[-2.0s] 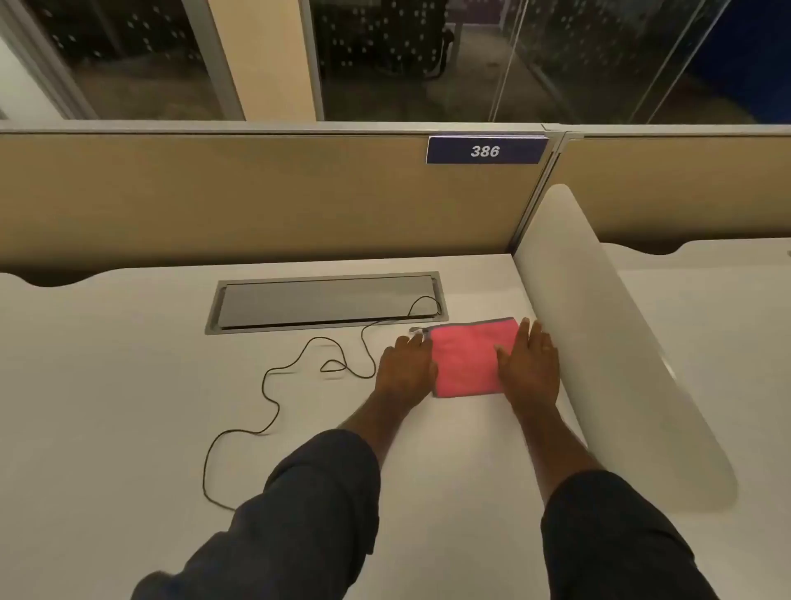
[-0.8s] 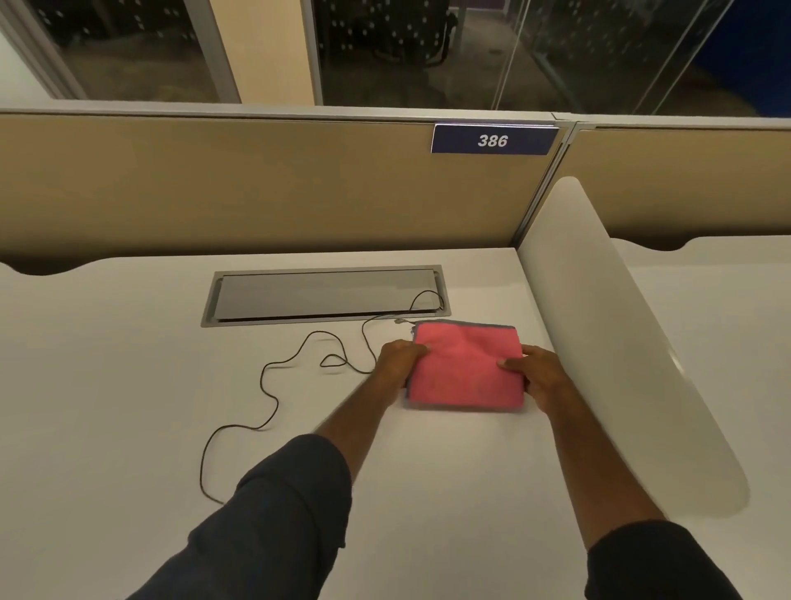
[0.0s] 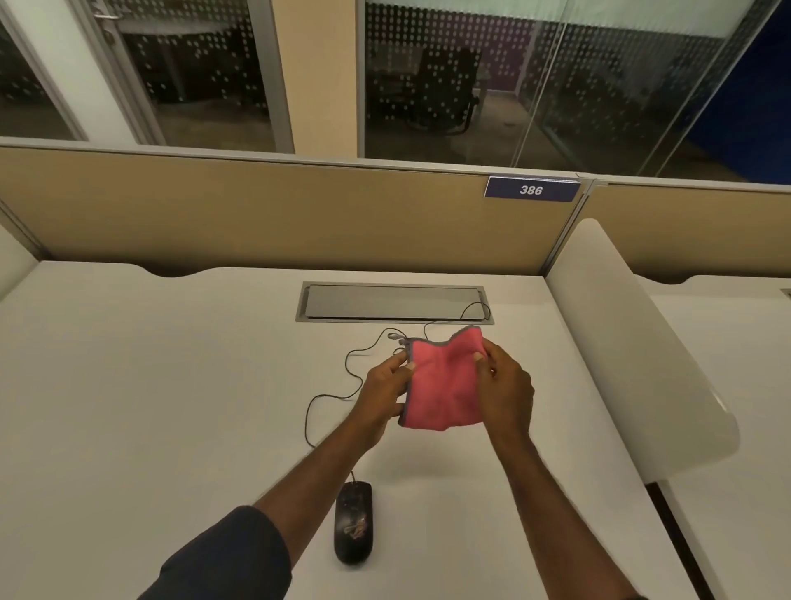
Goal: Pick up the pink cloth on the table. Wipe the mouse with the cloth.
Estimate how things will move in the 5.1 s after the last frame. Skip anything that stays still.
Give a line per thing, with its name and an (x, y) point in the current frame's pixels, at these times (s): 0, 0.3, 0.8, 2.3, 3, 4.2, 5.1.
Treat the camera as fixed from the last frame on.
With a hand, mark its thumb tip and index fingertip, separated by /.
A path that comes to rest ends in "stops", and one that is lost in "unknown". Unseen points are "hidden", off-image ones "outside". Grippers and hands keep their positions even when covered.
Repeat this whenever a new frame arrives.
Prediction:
pink cloth with grey trim: (444, 381) (406, 375) (354, 362) (361, 383) (372, 386) (440, 445) (383, 496)
left hand: (416, 363)/(428, 349) (401, 359)/(406, 345) (342, 350)/(333, 346) (315, 354)/(315, 356) (325, 383)/(324, 382) (351, 583)/(337, 469) (353, 572)/(340, 471)
right hand: (484, 354)/(485, 340) (412, 362)/(426, 338) (377, 374)/(382, 347) (408, 361)/(408, 357) (402, 388)/(398, 371) (435, 454)/(437, 433) (361, 513)/(375, 469)

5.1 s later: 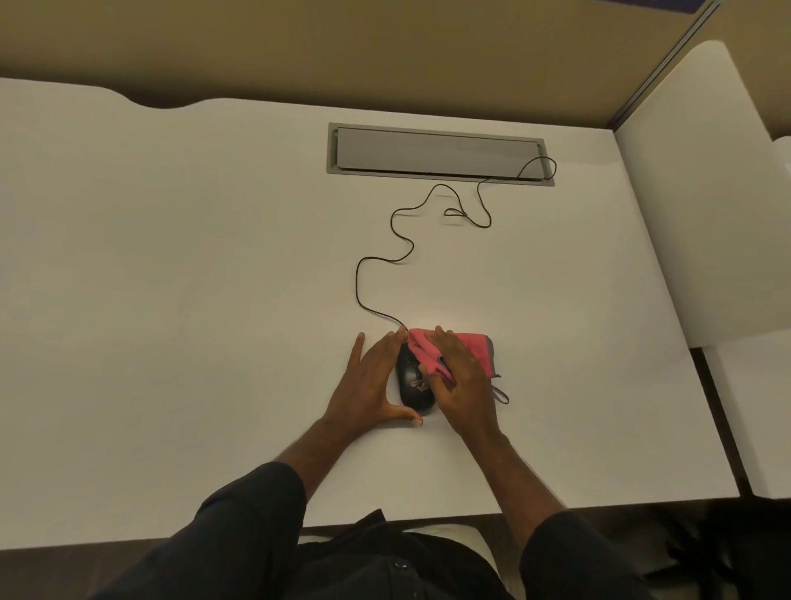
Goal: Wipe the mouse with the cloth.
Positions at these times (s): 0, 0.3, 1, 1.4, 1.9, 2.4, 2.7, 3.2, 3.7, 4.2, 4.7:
pink cloth with grey trim: (452, 355) (451, 357) (442, 360) (437, 371) (461, 369) (439, 367) (444, 388) (461, 364) (442, 377) (467, 402) (449, 351)
right hand: (428, 369)/(441, 330) (429, 368)/(441, 332) (415, 372)/(418, 335) (418, 391)/(411, 354) (443, 376)/(445, 342) (421, 384)/(422, 347) (433, 410)/(426, 373) (450, 375)/(447, 344) (428, 400)/(422, 360) (451, 425)/(450, 388) (427, 356)/(429, 326)

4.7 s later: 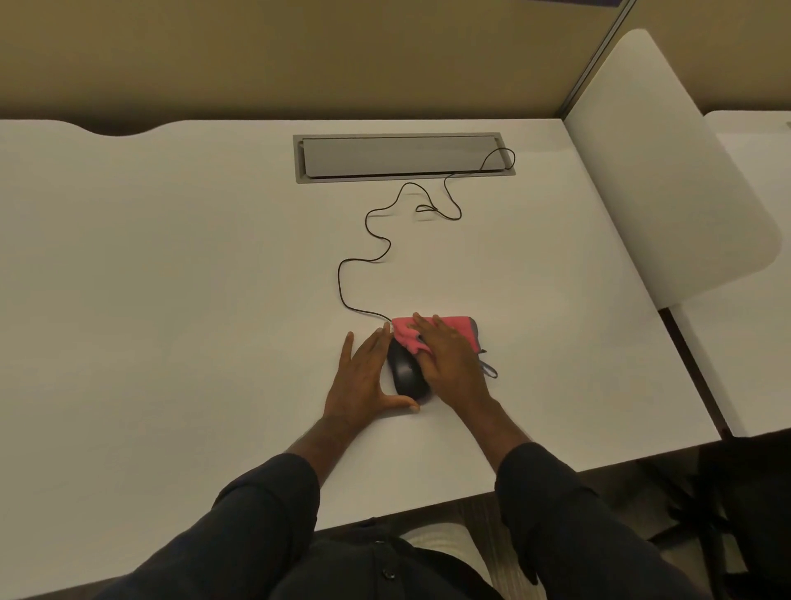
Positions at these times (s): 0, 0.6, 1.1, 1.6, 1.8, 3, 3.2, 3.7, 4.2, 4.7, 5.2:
pink cloth with grey trim: (438, 338) (433, 373) (452, 370) (436, 345) (433, 356) (431, 348) (429, 358) (431, 387) (423, 367) (425, 354) (439, 367)
left hand: (423, 403)/(391, 330) (426, 399)/(395, 334) (423, 403)/(391, 332) (425, 401)/(393, 329) (423, 400)/(396, 329) (425, 400)/(396, 331) (426, 397)/(399, 332) (417, 387)/(393, 330) (415, 388)/(401, 335) (424, 402)/(392, 330) (424, 402)/(393, 331)
right hand: (417, 346)/(416, 317) (425, 400)/(412, 366) (444, 386)/(439, 352) (413, 356)/(413, 323) (413, 378)/(409, 342) (402, 355)/(403, 322) (405, 375)/(399, 339) (400, 417)/(402, 370) (385, 369)/(395, 329) (403, 333)/(407, 333) (423, 362)/(429, 338)

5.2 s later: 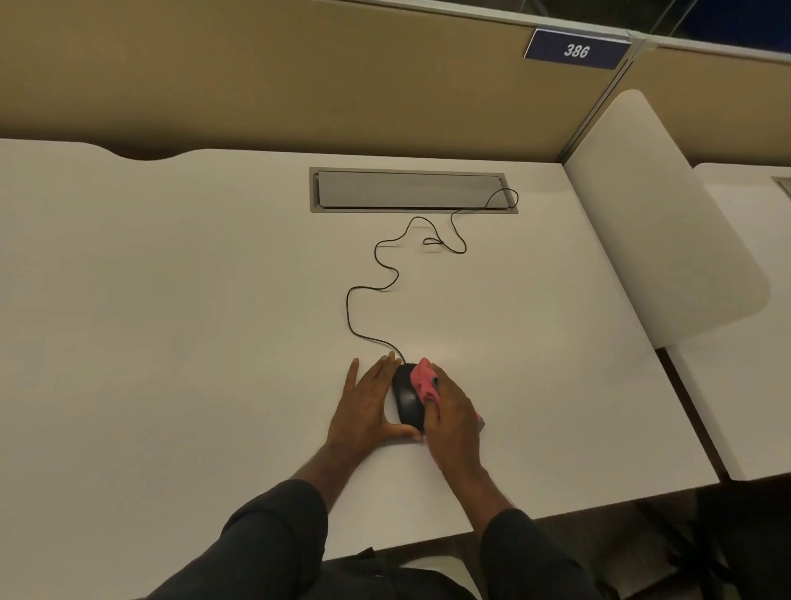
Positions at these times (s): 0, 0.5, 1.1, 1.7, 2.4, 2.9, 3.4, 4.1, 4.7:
pink cloth with grey trim: (442, 397) (449, 441) (451, 455) (440, 410) (436, 414) (474, 402) (477, 389) (442, 360) (420, 360)
left hand: (427, 432)/(399, 359) (429, 432)/(398, 358) (428, 430)/(397, 358) (427, 430)/(398, 358) (413, 403)/(396, 355) (373, 345)/(386, 348) (462, 332)/(459, 304) (430, 309)/(406, 295) (433, 345)/(410, 304)
right hand: (427, 392)/(434, 368) (425, 452)/(440, 414) (422, 470)/(436, 430) (411, 417)/(425, 387) (425, 404)/(422, 382) (474, 369)/(465, 347) (465, 332)/(443, 316) (454, 338)/(452, 321) (461, 329)/(435, 322)

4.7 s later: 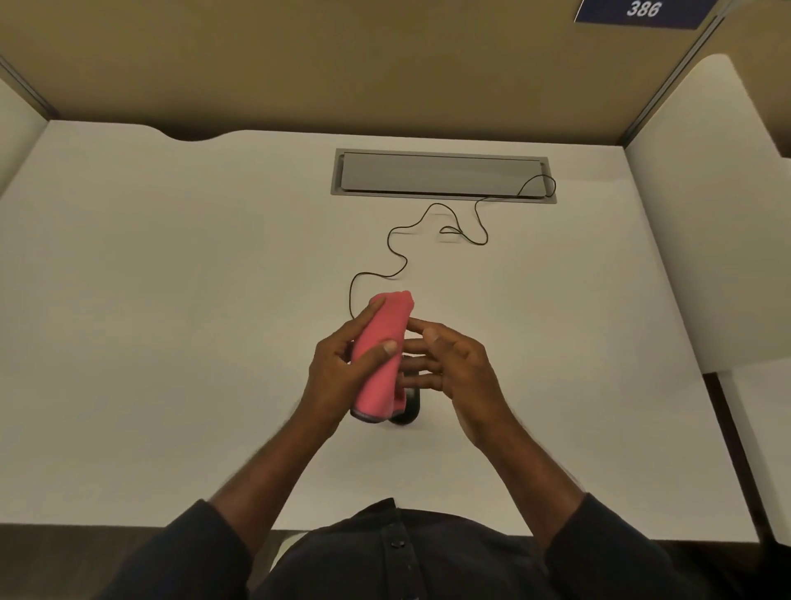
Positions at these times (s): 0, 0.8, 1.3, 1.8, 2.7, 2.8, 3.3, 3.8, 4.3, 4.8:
pink cloth with grey trim: (381, 356) (325, 366) (356, 376) (372, 381) (367, 379) (365, 385) (364, 418) (362, 435) (366, 432) (378, 414)
left hand: (393, 343)/(381, 298) (336, 352)/(325, 310) (368, 377)/(368, 337) (385, 386)/(392, 357) (382, 371)/(377, 348) (378, 377)/(372, 352) (375, 428)/(369, 390) (362, 472)/(365, 424) (365, 461)/(373, 416) (382, 443)/(389, 398)
right hand: (427, 329)/(405, 318) (399, 420)/(414, 344) stops

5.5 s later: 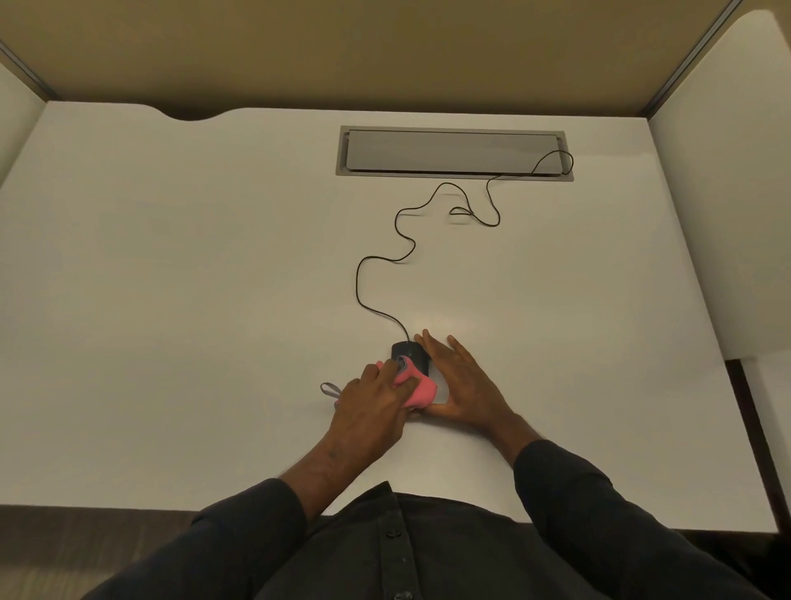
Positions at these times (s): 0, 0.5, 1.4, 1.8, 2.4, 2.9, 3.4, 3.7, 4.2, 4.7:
pink cloth with grey trim: (397, 392) (396, 393) (387, 359) (387, 363) (381, 392) (385, 420) (383, 409) (382, 388) (387, 368) (389, 365)
left hand: (398, 424)/(406, 388) (412, 398)/(409, 367) (400, 341)/(388, 333) (400, 347)/(381, 335) (395, 385)/(377, 354) (397, 422)/(392, 387) (397, 399)/(382, 372) (396, 375)/(385, 357) (404, 346)/(387, 344) (403, 350)/(401, 338)

